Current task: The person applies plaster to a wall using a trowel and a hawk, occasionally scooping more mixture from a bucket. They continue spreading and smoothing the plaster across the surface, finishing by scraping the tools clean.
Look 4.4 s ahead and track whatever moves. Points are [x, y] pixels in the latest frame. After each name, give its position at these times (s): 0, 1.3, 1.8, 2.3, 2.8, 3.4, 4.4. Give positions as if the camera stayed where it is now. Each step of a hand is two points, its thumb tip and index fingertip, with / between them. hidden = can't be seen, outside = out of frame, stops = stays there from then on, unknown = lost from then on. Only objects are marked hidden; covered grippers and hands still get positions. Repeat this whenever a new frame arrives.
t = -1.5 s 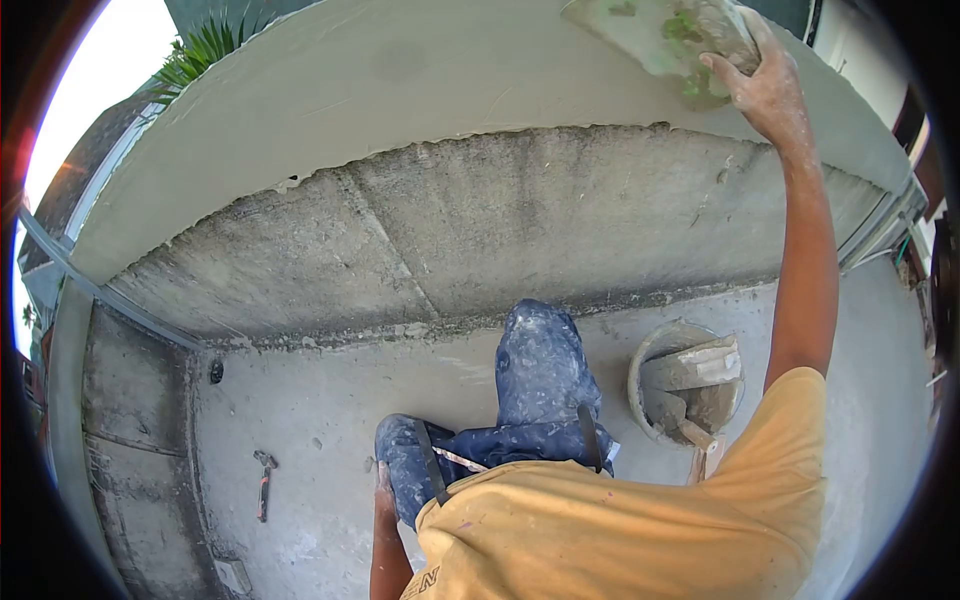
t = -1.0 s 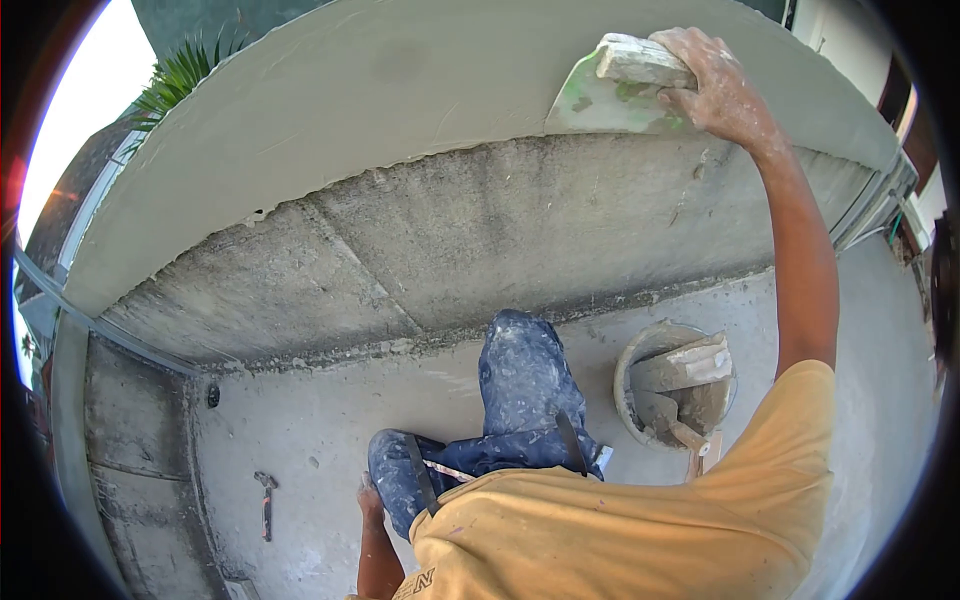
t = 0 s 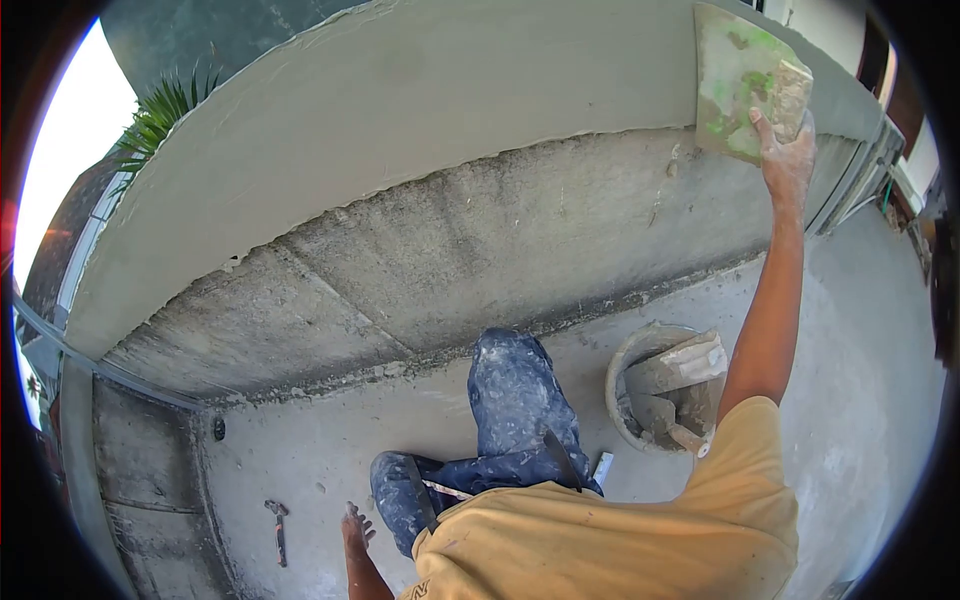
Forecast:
green flat plastering scraper: [746, 85] [398, 436] [347, 480] [369, 478] [353, 443] [389, 403] [358, 450]
pointed trowel with wooden handle: [660, 418] [660, 418] [660, 418] [660, 418] [661, 412] [606, 369] [287, 408]
left hand: [349, 501]/[356, 506] [390, 455]/[402, 439] [334, 508]/[342, 489] [354, 510]/[360, 491] [340, 482]/[344, 449] [347, 420]/[365, 396] [300, 440]/[328, 414]
right hand: [748, 106]/[772, 99] [455, 489]/[420, 474] outside/[420, 581] outside/[401, 592] [676, 424]/[689, 415] [668, 411]/[670, 402] [415, 418]/[404, 401]

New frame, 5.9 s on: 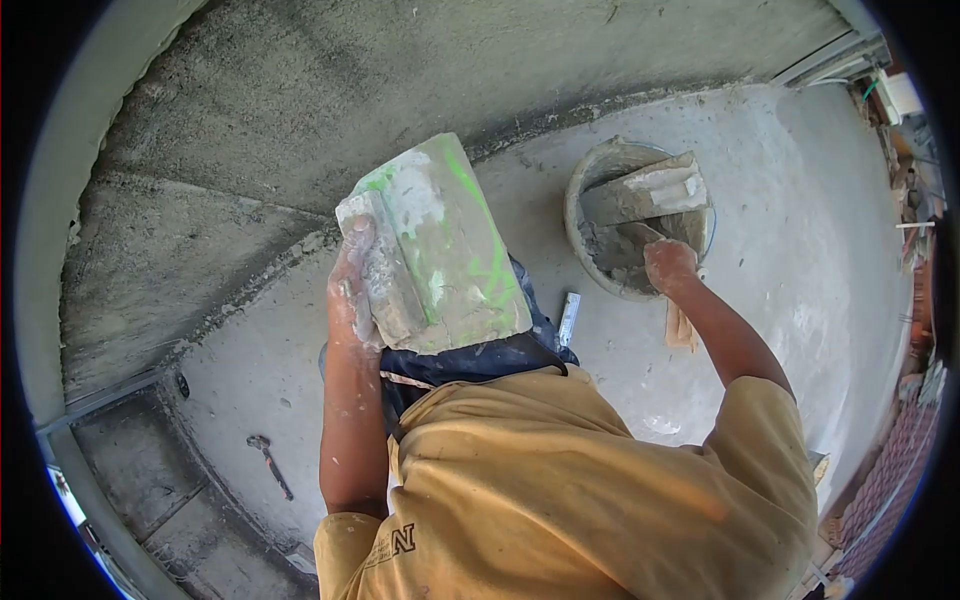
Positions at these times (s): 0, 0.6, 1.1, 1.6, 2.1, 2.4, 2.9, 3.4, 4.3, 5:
green flat plastering scraper: [432, 247] [482, 253] [534, 241] [581, 215] [501, 175] [660, 110] outside hidden hidden hidden
pointed trowel with wooden handle: [642, 240] [650, 257] [662, 244] [666, 230] [638, 252] stops
left hand: [362, 219]/[390, 203] [425, 224]/[450, 217] [489, 202]/[511, 199] [531, 173]/[558, 170] [427, 183]/[463, 147] [645, 165]/[637, 134] [364, 237]/[371, 222] [248, 355]/[256, 342] [261, 383]/[268, 368] [266, 386]/[273, 372]
right hand: [655, 263]/[656, 263] [697, 279]/[701, 288] [701, 295]/[699, 304] [673, 293]/[687, 276] [656, 277]/[672, 233] [647, 209]/[651, 144] unknown

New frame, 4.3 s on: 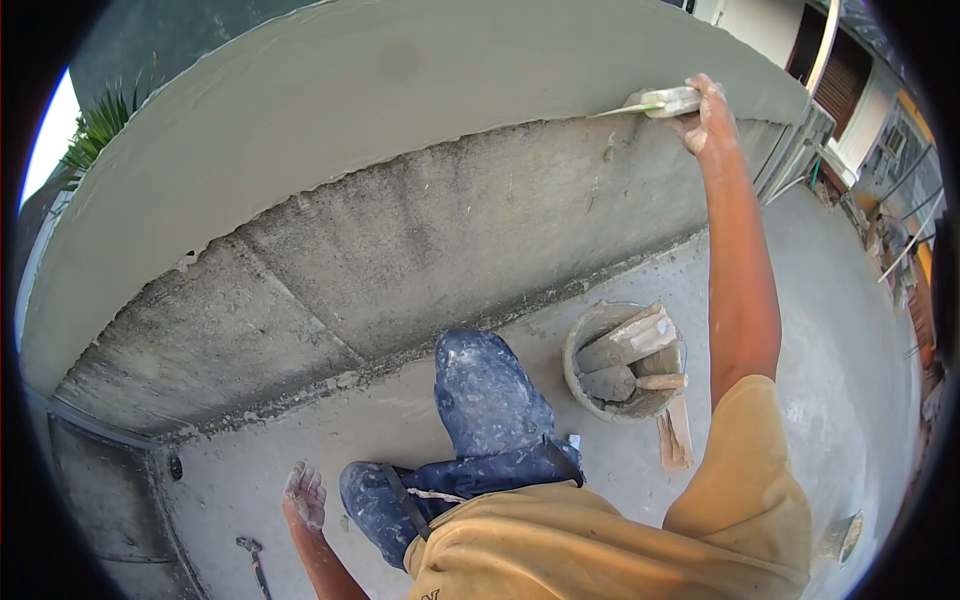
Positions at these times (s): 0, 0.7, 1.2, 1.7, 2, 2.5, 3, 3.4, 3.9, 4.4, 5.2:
green flat plastering scraper: [650, 105] [636, 25] [578, 85] [649, 91] [434, 76] [688, 104] [265, 142] [135, 340] [205, 490] [157, 491] [73, 475]
left hand: [290, 473]/[299, 465] [291, 480]/[299, 472] [297, 493]/[304, 482] [298, 517]/[303, 507] [291, 506]/[298, 496] [281, 509]/[286, 501] [283, 472]/[290, 460] [171, 418]/[196, 373] [209, 521]/[202, 496] [159, 509]/[163, 497] [155, 517]/[156, 508]
right hand: [688, 76]/[687, 80] outside [607, 41]/[615, 47] [665, 51]/[665, 55] [403, 63]/[449, 55] [698, 94]/[711, 88] [233, 166]/[278, 131] [138, 371]/[159, 314] [334, 433]/[320, 409] [234, 461]/[212, 447] unknown

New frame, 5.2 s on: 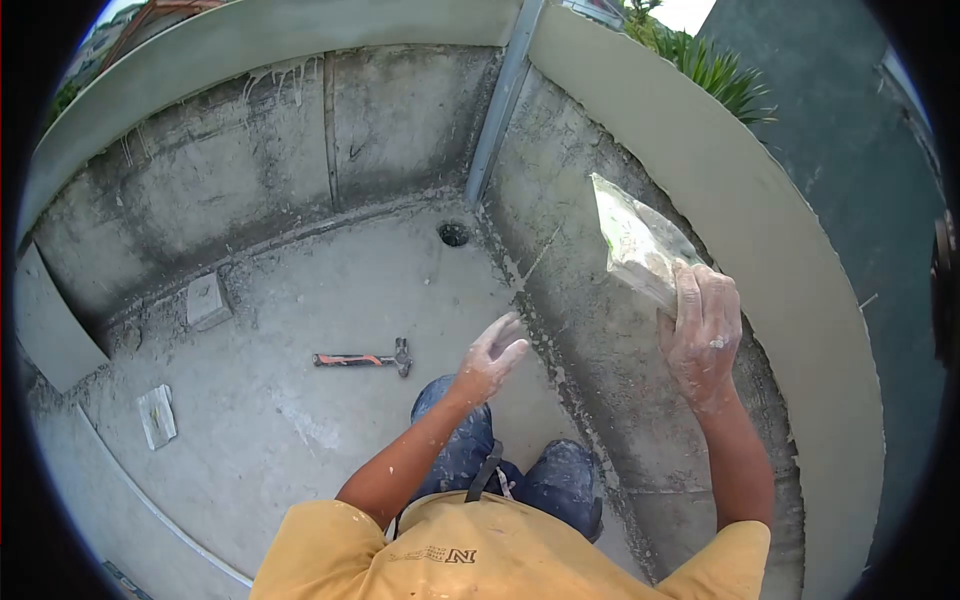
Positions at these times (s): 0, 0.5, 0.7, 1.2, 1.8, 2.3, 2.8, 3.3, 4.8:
green flat plastering scraper: [642, 247] [583, 84] [589, 92] [579, 90] [586, 90] [541, 54] [551, 53] [549, 60] [552, 38]
left hand: [524, 344]/[509, 317] [345, 403]/[326, 415] [343, 409]/[319, 420] [344, 399]/[315, 411] [339, 397]/[308, 412] [341, 395]/[317, 414] [342, 400]/[325, 418] [345, 400]/[325, 421] [341, 409]/[325, 422]
right hand: [676, 296]/[679, 262] [596, 79]/[601, 58] [599, 81]/[605, 65] [589, 83]/[592, 65] [595, 80]/[598, 62] [546, 42]/[553, 31] [552, 38]/[563, 27] [552, 45]/[550, 36] [552, 27]/[557, 15]

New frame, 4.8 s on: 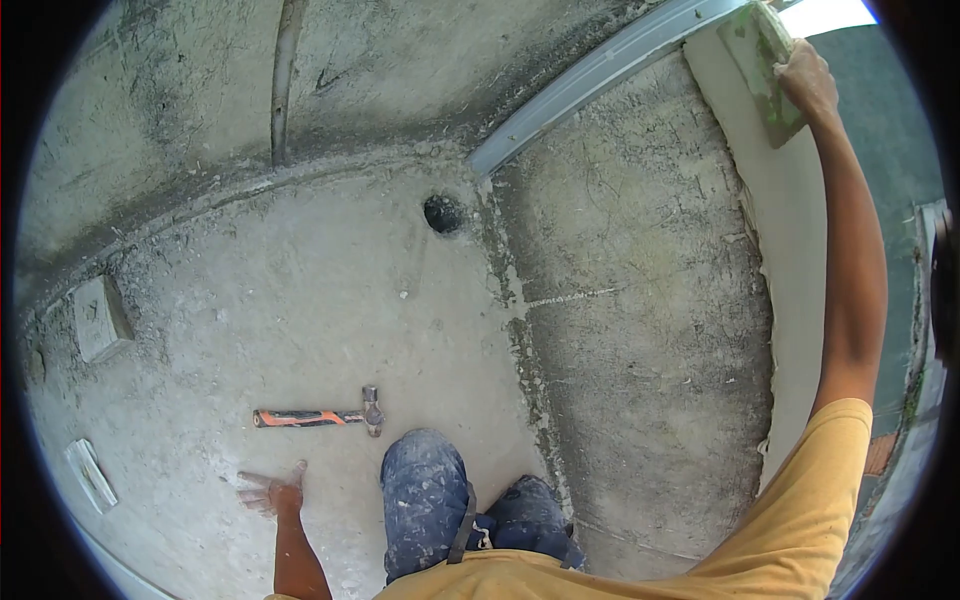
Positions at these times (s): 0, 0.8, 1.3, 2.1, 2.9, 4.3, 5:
green flat plastering scraper: [763, 72] [713, 273] [616, 393] [720, 33] [851, 326] [850, 385] [734, 32]
left hand: [298, 467]/[279, 476] [297, 468]/[279, 470] [597, 418]/[588, 396] [742, 36]/[732, 18] [829, 356]/[831, 333] [837, 403]/[841, 380] [744, 42]/[733, 25]
right hand: [781, 66]/[790, 54] [749, 307]/[760, 285] [610, 446]/[631, 432] [554, 497]/[559, 486] [548, 503]/[554, 493] [544, 503]/[550, 493] [546, 493]/[549, 484]

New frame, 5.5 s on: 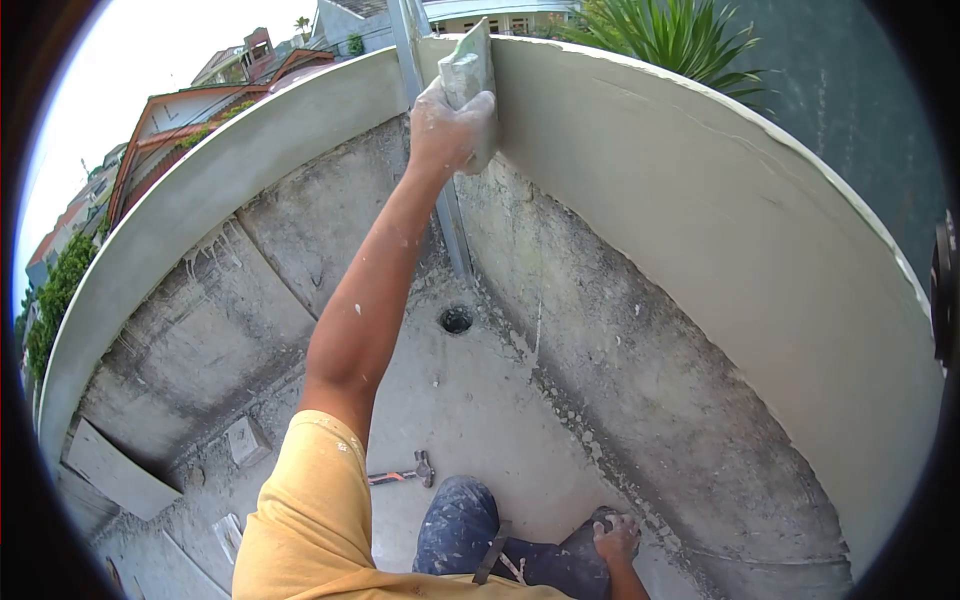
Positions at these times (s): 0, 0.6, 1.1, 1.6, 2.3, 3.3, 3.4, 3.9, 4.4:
green flat plastering scraper: [473, 90] [696, 248] [737, 278] [745, 192] [606, 127] [468, 304] [478, 315] [448, 315] [402, 98]
left hand: [488, 97]/[478, 87] [715, 331]/[678, 307] [728, 360]/[703, 308] [758, 283]/[721, 243] [637, 189]/[600, 170] [461, 307]/[455, 280] [459, 320]/[461, 297] [439, 320]/[432, 309] [407, 111]/[395, 107]
right hand: [596, 527]/[609, 521] [607, 540]/[619, 530] [602, 537]/[613, 529] [597, 545]/[609, 537] outside/[668, 597] outside outside outside outside

